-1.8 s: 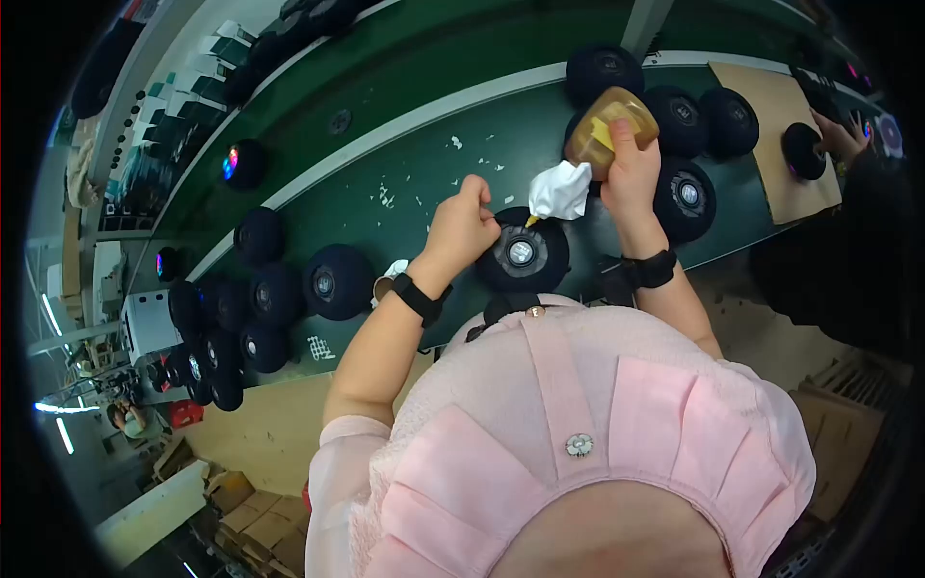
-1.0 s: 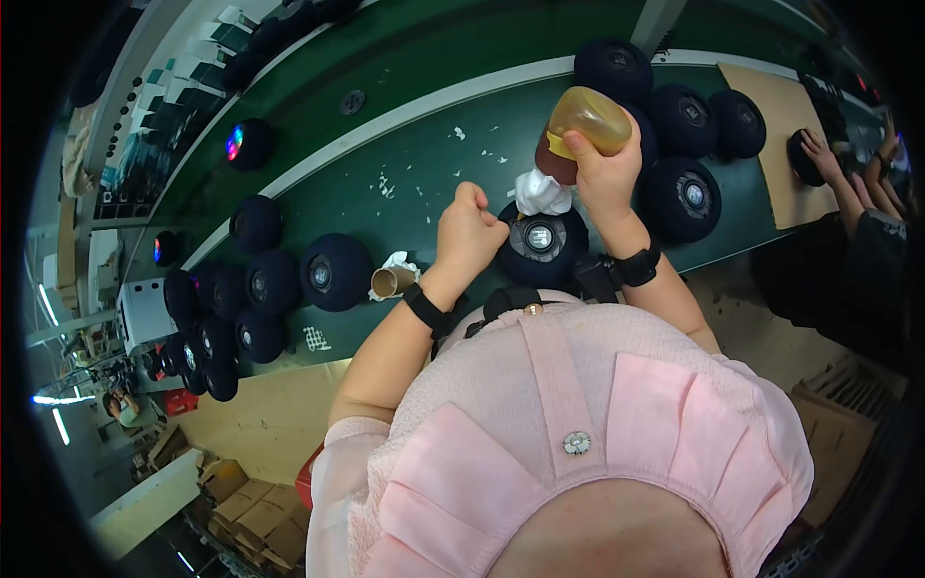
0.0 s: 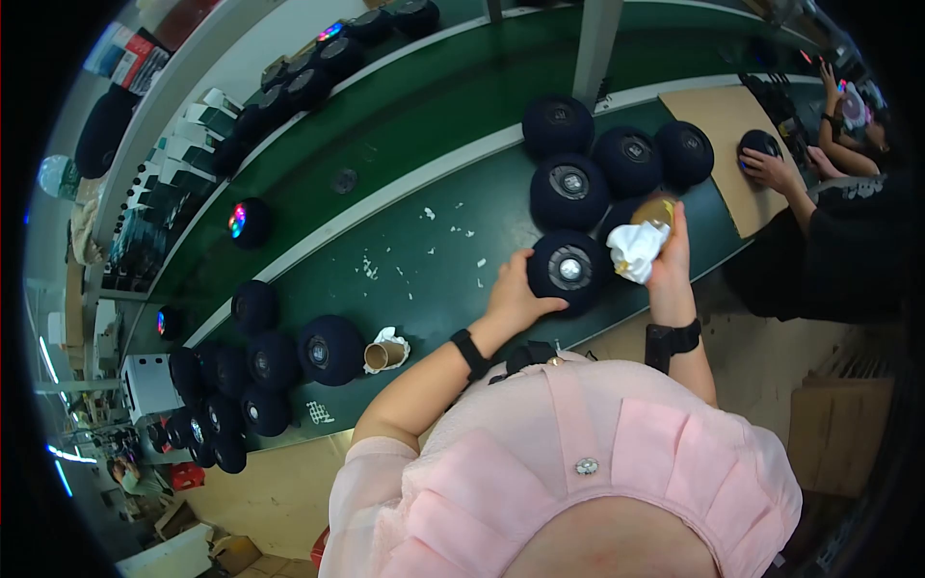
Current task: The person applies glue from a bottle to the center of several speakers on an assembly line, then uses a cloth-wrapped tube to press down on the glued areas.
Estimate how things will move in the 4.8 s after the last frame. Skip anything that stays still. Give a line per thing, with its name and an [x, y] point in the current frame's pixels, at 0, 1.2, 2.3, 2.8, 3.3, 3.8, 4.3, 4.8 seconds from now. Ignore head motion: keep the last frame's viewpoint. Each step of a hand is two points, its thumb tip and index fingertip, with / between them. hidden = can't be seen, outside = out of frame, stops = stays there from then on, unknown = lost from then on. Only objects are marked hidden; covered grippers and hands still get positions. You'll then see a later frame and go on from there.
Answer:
glue bottle with cloth-wrapped nozzle: [646, 234] [557, 242] [518, 255] [505, 250] [499, 237] [522, 231] [502, 230] [472, 226]
round navy fabric speaker: [568, 270] [604, 254] stops
round navy fabric speaker: [250, 221] [266, 212] [373, 281] [406, 320] [420, 309] [441, 304] [447, 303] [455, 302]
left hand: [561, 306]/[528, 252] [251, 195]/[234, 206] [395, 309]/[385, 252] [422, 349]/[413, 319] [434, 328]/[401, 280] [434, 293]/[430, 277] [422, 289]/[417, 270] [425, 299]/[408, 282]
right hand: [679, 204]/[652, 202] [588, 204]/[561, 206] [544, 213]/[517, 219] [530, 208]/[507, 215] [524, 200]/[513, 201] [551, 197]/[541, 196] [526, 197]/[525, 190] [469, 197]/[490, 187]

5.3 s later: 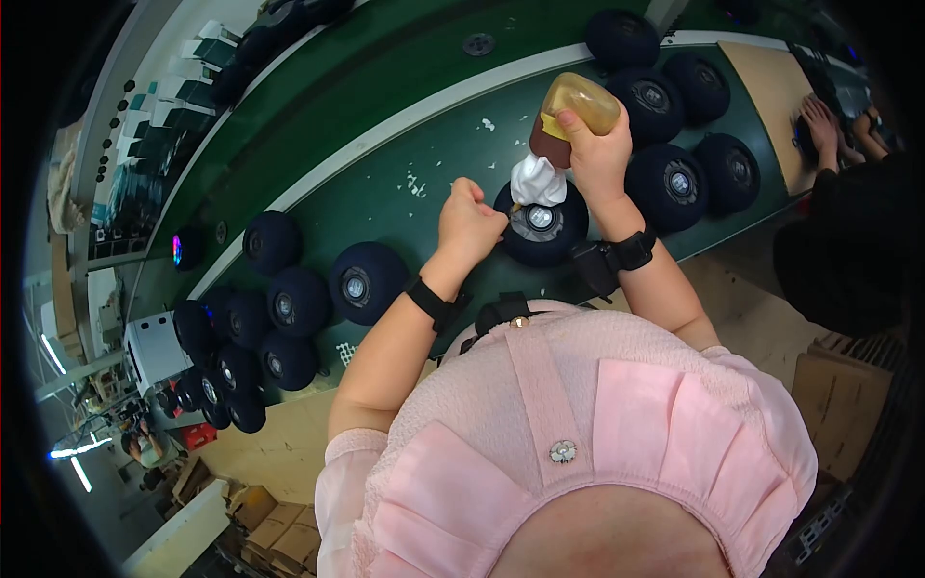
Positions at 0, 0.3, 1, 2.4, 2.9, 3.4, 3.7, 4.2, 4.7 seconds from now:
glue bottle with cloth-wrapped nozzle: [564, 136] [589, 140] [626, 148] [572, 143] [582, 164] [634, 152] [639, 153] [601, 123] [569, 124]
round navy fabric speaker: [542, 221] [541, 220] [540, 217] [540, 221] [536, 213] [531, 202] [533, 202] [529, 211] [529, 211]
left hand: [497, 218]/[479, 200] [499, 219]/[481, 203] [518, 189]/[527, 176] [496, 203]/[479, 187] [496, 206]/[473, 192] [504, 212]/[486, 196] [515, 177]/[514, 163] [485, 186]/[475, 164] [489, 188]/[475, 167]
right hand: [558, 109]/[586, 92] [618, 105]/[614, 100] [674, 118]/[644, 113] [563, 137]/[603, 104] [601, 153]/[621, 132] [683, 134]/[658, 121] [692, 137]/[663, 128] [631, 93]/[634, 87] [566, 108]/[607, 87]

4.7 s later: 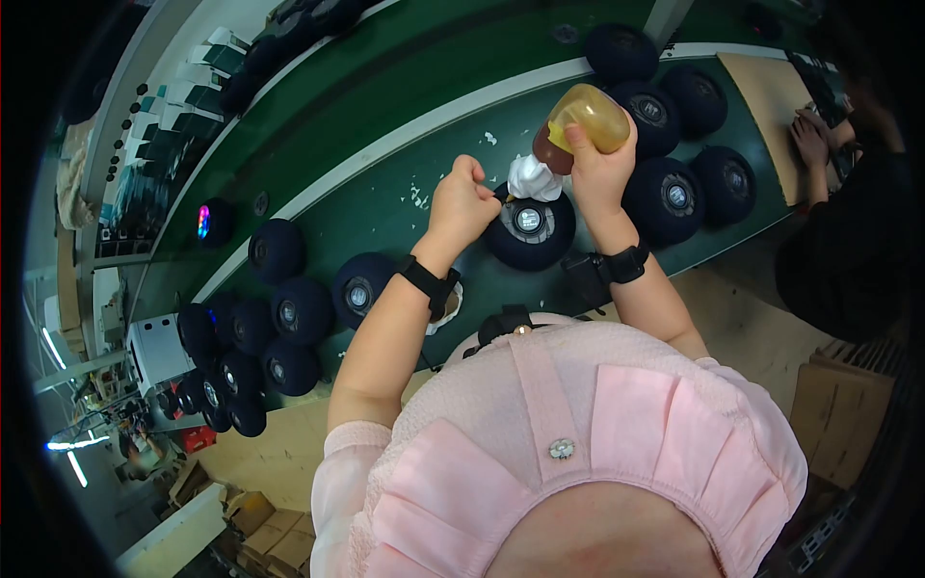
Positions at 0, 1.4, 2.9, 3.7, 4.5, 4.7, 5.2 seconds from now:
glue bottle with cloth-wrapped nozzle: [567, 139] [647, 167] [565, 158] [645, 152] [662, 176] [667, 176] [673, 178]
round navy fabric speaker: [529, 224] [530, 230] [537, 244] stops
left hand: [490, 201]/[477, 180] [526, 208]/[538, 181] [502, 213]/[492, 187] [510, 213]/[499, 198] [531, 285]/[526, 244] [536, 281]/[530, 245] [533, 277]/[522, 249]
right hand: [564, 123]/[604, 103] [715, 152]/[687, 138] [560, 150]/[604, 112] [692, 134]/[659, 123] [704, 154]/[673, 144] [709, 155]/[676, 144] [714, 158]/[679, 146]

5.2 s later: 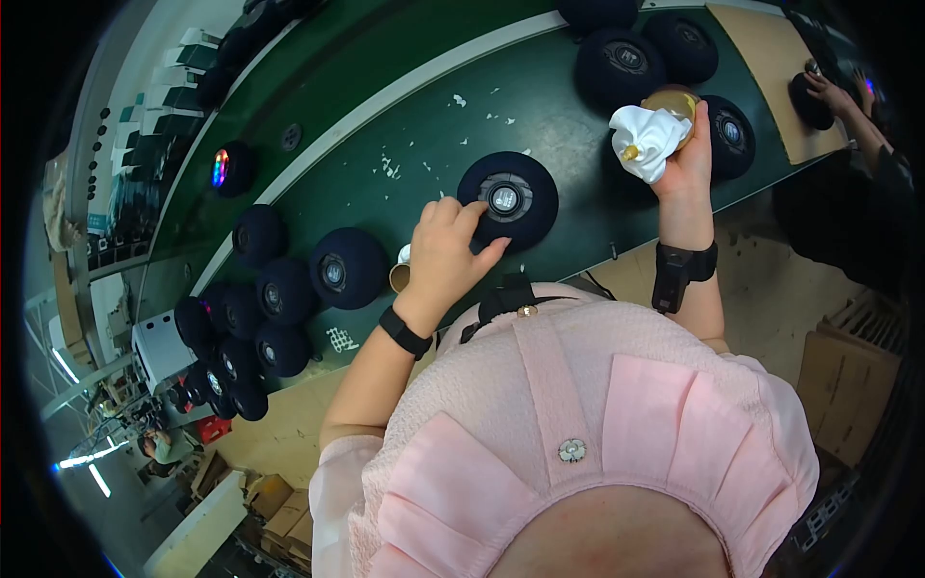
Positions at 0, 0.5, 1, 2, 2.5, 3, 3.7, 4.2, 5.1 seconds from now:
glue bottle with cloth-wrapped nozzle: [656, 129] [665, 134] [673, 140] [699, 131] [600, 126] [574, 151] [523, 123] [483, 80] [398, 77]
round navy fabric speaker: [507, 201] [511, 202] [512, 204] [537, 124] stops
round navy fabric speaker: [348, 267] [348, 267] [348, 267] [348, 267] [351, 259] [383, 184] [435, 179] [434, 182] [443, 173]
left hand: [500, 242]/[484, 212] [514, 237]/[503, 205] [509, 232]/[497, 212] [442, 223]/[432, 195] [335, 272]/[339, 269] [356, 193]/[351, 192] [408, 165]/[404, 148] [391, 161]/[380, 144] [394, 165]/[379, 149]

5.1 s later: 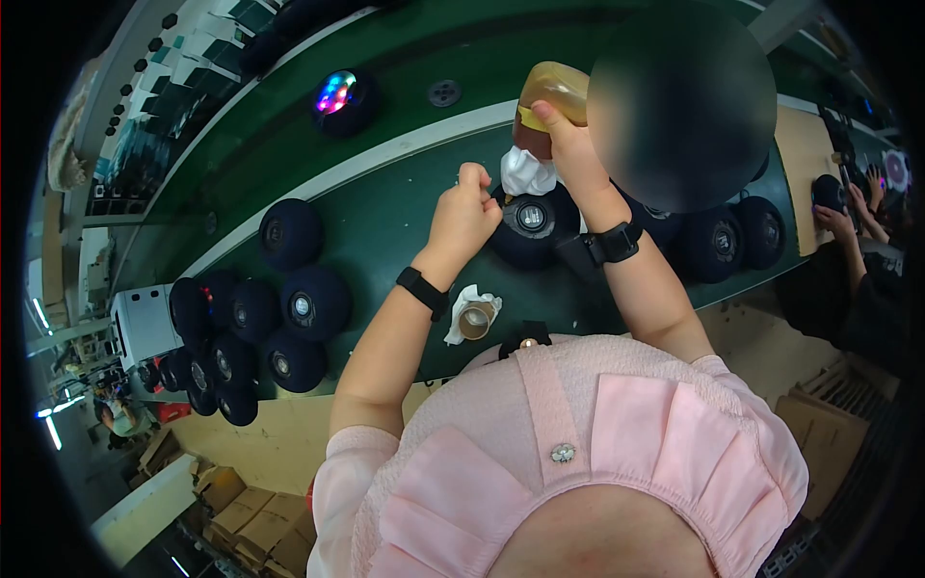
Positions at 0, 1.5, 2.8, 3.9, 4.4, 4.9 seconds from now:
glue bottle with cloth-wrapped nozzle: [545, 123] [605, 142] [614, 136] [562, 119] [537, 115] [555, 124]
round navy fabric speaker: [533, 223] [533, 213] [519, 196] [523, 210] stops
left hand: [488, 201]/[480, 182] [490, 188]/[486, 167] [491, 210]/[471, 196] [478, 191]/[458, 169] stops
right hand: [532, 102]/[572, 80] [646, 110]/[628, 107] [661, 111]/[633, 103] [569, 89]/[586, 84] [517, 103]/[563, 73] [543, 112]/[585, 86]

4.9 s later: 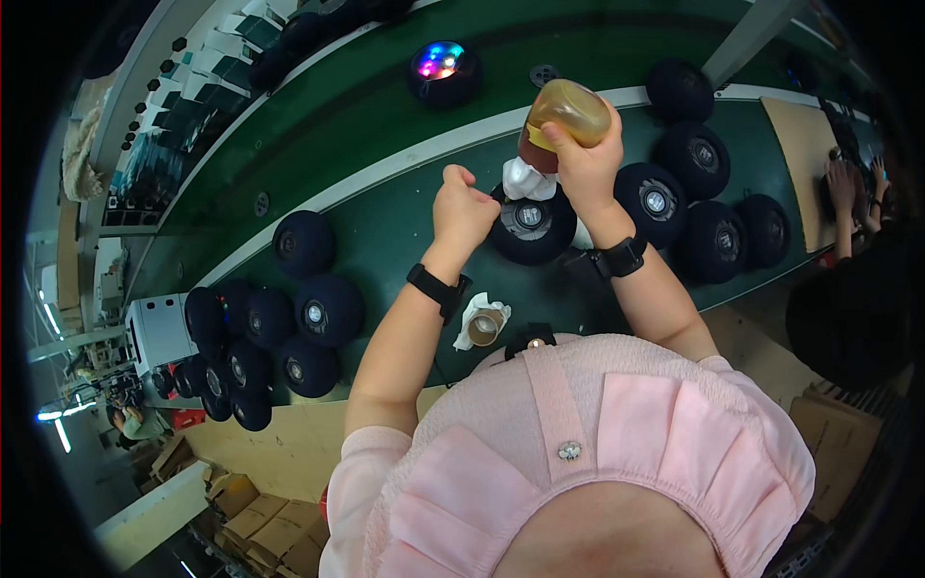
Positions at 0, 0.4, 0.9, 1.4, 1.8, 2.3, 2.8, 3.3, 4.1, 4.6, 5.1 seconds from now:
glue bottle with cloth-wrapped nozzle: [554, 133] [612, 145] [642, 154] [590, 141] [611, 141] [584, 151] [560, 147] [606, 157] [600, 146] [650, 158] [740, 217]
round navy fabric speaker: [530, 221] [528, 214] [527, 213] [526, 231] [526, 227] [528, 238] [531, 239] [534, 231] [542, 235] [543, 235] [563, 211]
left hand: [488, 204]/[468, 183] [494, 210]/[473, 193] [509, 187]/[517, 171] [485, 203]/[479, 178] [510, 202]/[516, 178] [493, 201]/[496, 178] [493, 204]/[491, 180] [497, 216]/[483, 195] [506, 205]/[501, 179] [527, 245]/[510, 188] [521, 49]/[503, 60]
right hand: [541, 122]/[582, 94] [656, 114]/[641, 108] [689, 129]/[662, 119] [617, 108]/[616, 103] [655, 111]/[623, 107] [627, 111]/[615, 109] [561, 124]/[592, 110] [662, 122]/[639, 115] [623, 117]/[631, 111] [693, 133]/[676, 123] [780, 209]/[763, 190]

